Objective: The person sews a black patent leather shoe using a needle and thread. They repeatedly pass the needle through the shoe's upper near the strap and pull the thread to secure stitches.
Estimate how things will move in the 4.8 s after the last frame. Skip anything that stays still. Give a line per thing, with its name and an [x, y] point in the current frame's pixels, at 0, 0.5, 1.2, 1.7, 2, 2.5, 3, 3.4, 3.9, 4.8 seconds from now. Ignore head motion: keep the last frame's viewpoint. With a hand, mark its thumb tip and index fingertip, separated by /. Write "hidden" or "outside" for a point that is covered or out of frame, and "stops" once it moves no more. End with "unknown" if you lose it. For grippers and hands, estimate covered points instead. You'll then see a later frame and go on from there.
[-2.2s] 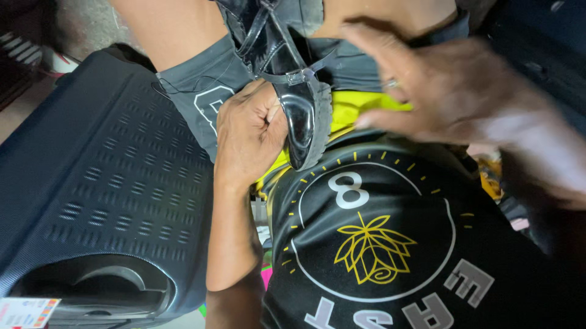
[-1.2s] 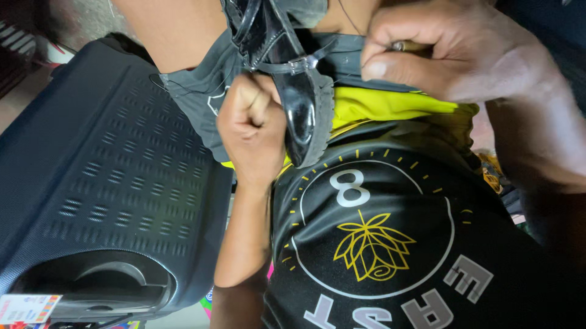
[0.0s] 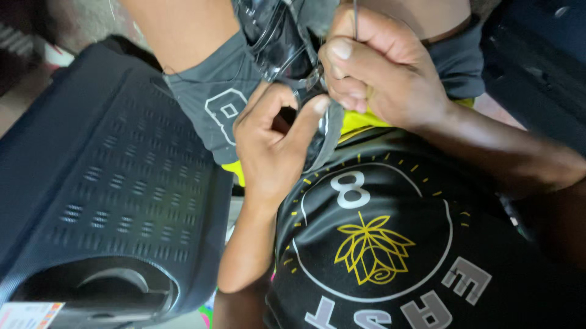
black patent leather shoe: [298, 71] [297, 82] [303, 78] stops
wooden-handled sewing awl: [356, 32] hidden hidden [340, 109] [342, 109] [345, 107] [347, 106] [359, 99] [372, 91] hidden
black thread: [316, 78] [277, 73] [220, 65] [220, 65] [220, 65] [220, 65] hidden hidden hidden hidden
left hand: [322, 101]/[296, 115] [304, 113]/[294, 119] [307, 108]/[300, 115] [309, 111]/[300, 115] [313, 107]/[300, 115] [320, 108]/[309, 109] [315, 100]/[300, 114] [316, 96]/[297, 114] [309, 99]/[296, 115] [323, 123]/[307, 106]
right hand: [347, 49]/[355, 76] [435, 72]/[416, 49] [384, 112]/[366, 104] [371, 114]/[345, 100] [375, 114]/[351, 94] [372, 116]/[345, 99] [364, 100]/[337, 98] [364, 114]/[342, 101] [348, 100]/[343, 92] [349, 99]/[340, 95]

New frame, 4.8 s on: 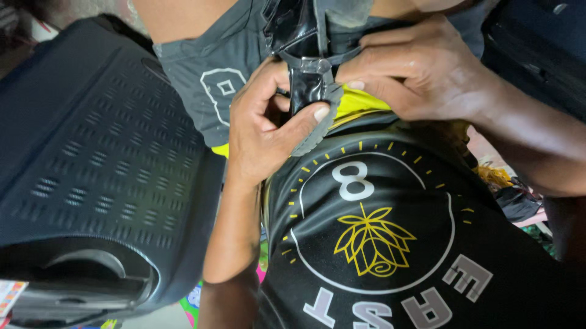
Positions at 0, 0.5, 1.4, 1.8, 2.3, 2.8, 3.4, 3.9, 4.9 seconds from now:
black patent leather shoe: [307, 57] [311, 58] [313, 59] [307, 55] [309, 57] [307, 58] [301, 63] [306, 63] [291, 41]
wooden-handled sewing awl: hidden hidden [331, 83] [378, 72] [376, 51] [378, 63] hidden hidden hidden
left hand: [325, 107]/[310, 87] [285, 101]/[305, 80] [308, 94]/[302, 75] [200, 101]/[206, 101] [274, 112]/[261, 88] [211, 98]/[239, 106] [297, 95]/[301, 86] [299, 98]/[303, 94] [360, 90]/[353, 70]
right hand: [353, 82]/[343, 76] [365, 84]/[344, 72] [346, 85]/[350, 79] [337, 76]/[345, 74] [352, 71]/[348, 67] [361, 73]/[351, 67] [356, 83]/[343, 73] [342, 89]/[361, 79] [376, 84]/[428, 70]

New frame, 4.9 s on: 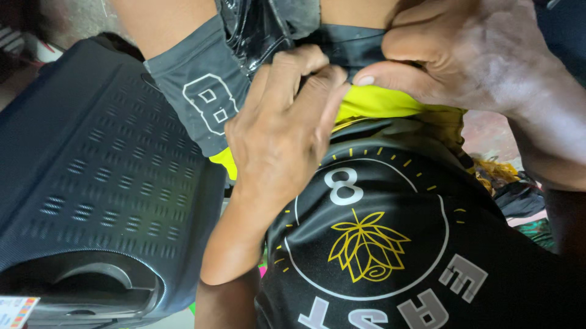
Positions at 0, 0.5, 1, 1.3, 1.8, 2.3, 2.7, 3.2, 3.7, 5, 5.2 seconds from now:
black patent leather shoe: [270, 41] [286, 58] [266, 39] [269, 46] [266, 38] [264, 43] [283, 61] [297, 62] [290, 62] stops
wooden-handled sewing awl: hidden [367, 59] [403, 57] [408, 39] hidden hidden hidden [357, 70] [358, 72] [403, 4] [363, 38]
black thread: hidden [322, 74] [295, 69] [339, 61] [316, 82] [315, 73] [268, 89] [252, 98] hidden [335, 47] [321, 55]
left hand: [346, 88]/[336, 68] [275, 93]/[266, 74] [274, 89]/[287, 35] [308, 103]/[312, 43] [338, 121]/[307, 9] [333, 117]/outside [247, 95]/[256, 78] [235, 105]/[222, 132] [277, 107]/[265, 84] [274, 103]/[272, 95] [277, 108]/[271, 96]
right hand: [365, 79]/[419, 61] [340, 76]/[322, 61] [369, 89]/[374, 95] [371, 64]/[362, 61] [333, 82]/[335, 66] [363, 80]/[344, 46] [383, 68]/[359, 27] [321, 118]/[314, 43] [330, 123]/[325, 11] [368, 47]/[357, 29] [337, 83]/[315, 41]

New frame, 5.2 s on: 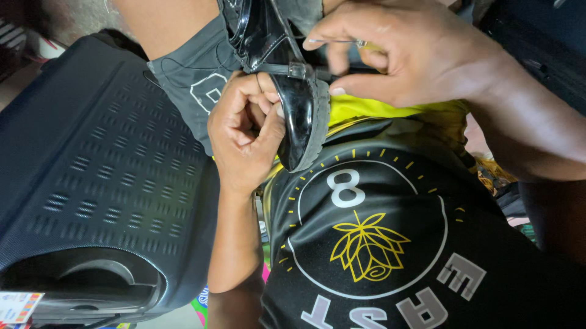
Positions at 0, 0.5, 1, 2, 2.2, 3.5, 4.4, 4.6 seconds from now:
wooden-handled sewing awl: [362, 43] [397, 31] [390, 66] [362, 22] [366, 9] [324, 95] [322, 81] [320, 81]
black thread: [320, 59] [340, 40] [325, 48] [318, 65] [320, 58] [192, 42] hidden hidden
left hand: [277, 111]/[271, 100] [283, 106]/[276, 102] [288, 99]/[275, 104] [303, 111]/[279, 123] [301, 112]/[275, 123] [276, 102]/[269, 113] [287, 94]/[280, 96] [279, 101]/[283, 83]
right hand: [336, 87]/[314, 46] [375, 62]/[379, 55] [392, 24]/[387, 62] [331, 45]/[361, 66] [335, 33]/[364, 64] [367, 93]/[344, 87] [355, 85]/[330, 72] [347, 83]/[327, 75]

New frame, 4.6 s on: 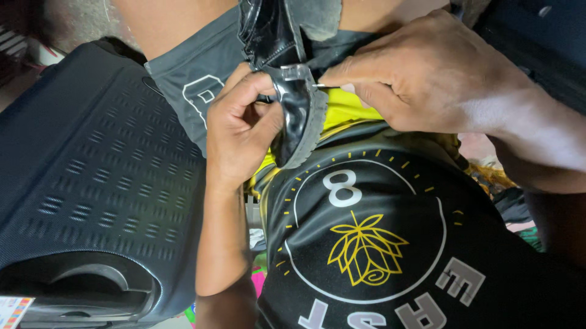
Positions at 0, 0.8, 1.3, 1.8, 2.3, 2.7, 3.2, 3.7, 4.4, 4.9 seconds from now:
black patent leather shoe: [288, 69] [298, 77] [295, 74] [294, 70] [299, 68] [307, 66] [302, 65] [299, 67] [296, 59] [323, 43]
wooden-handled sewing awl: [322, 86] [349, 79] [366, 75] [358, 70] [374, 60] [384, 61] [379, 60] [374, 64] [334, 74] hidden
left hand: [282, 105]/[286, 88] [301, 109]/[293, 95] [298, 104]/[288, 92] [281, 101]/[278, 86] [159, 151]/[158, 142] outside outside [250, 116]/[251, 97] [186, 95]/[222, 94] [305, 77]/[311, 73]
right hand: [348, 88]/[329, 80] [345, 84]/[326, 85] [338, 88]/[327, 83] [331, 87]/[329, 78] [342, 82]/[338, 76] [348, 79]/[345, 77] [351, 83]/[345, 79] [347, 85]/[345, 81] [347, 70]/[334, 76] [354, 58]/[344, 59]

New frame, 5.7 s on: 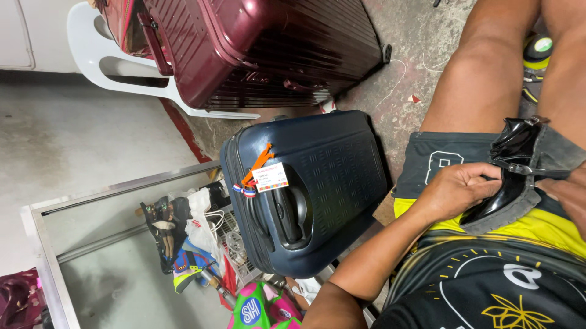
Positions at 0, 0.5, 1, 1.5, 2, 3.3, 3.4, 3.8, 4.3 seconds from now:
black patent leather shoe: [515, 172] [519, 198] [543, 192] [528, 186] [539, 183] [547, 173] [547, 172] [544, 174] [543, 175]
black thread: hidden hidden hidden hidden [566, 200] [540, 186] [532, 184] stops
left hand: [507, 184]/[512, 184] [514, 209]/[512, 206] [520, 207]/[528, 211] [504, 201]/[509, 203] [500, 186]/[505, 173] [522, 183]/[544, 166] [517, 182]/[537, 163] [513, 181]/[533, 165] [515, 182]/[533, 168]
right hand: [549, 193]/[535, 179] [566, 245]/[556, 230] [566, 219]/outside [544, 215]/outside outside [578, 206]/[577, 203] [574, 209]/[568, 203] [554, 206]/[558, 201] [553, 207]/[558, 192]

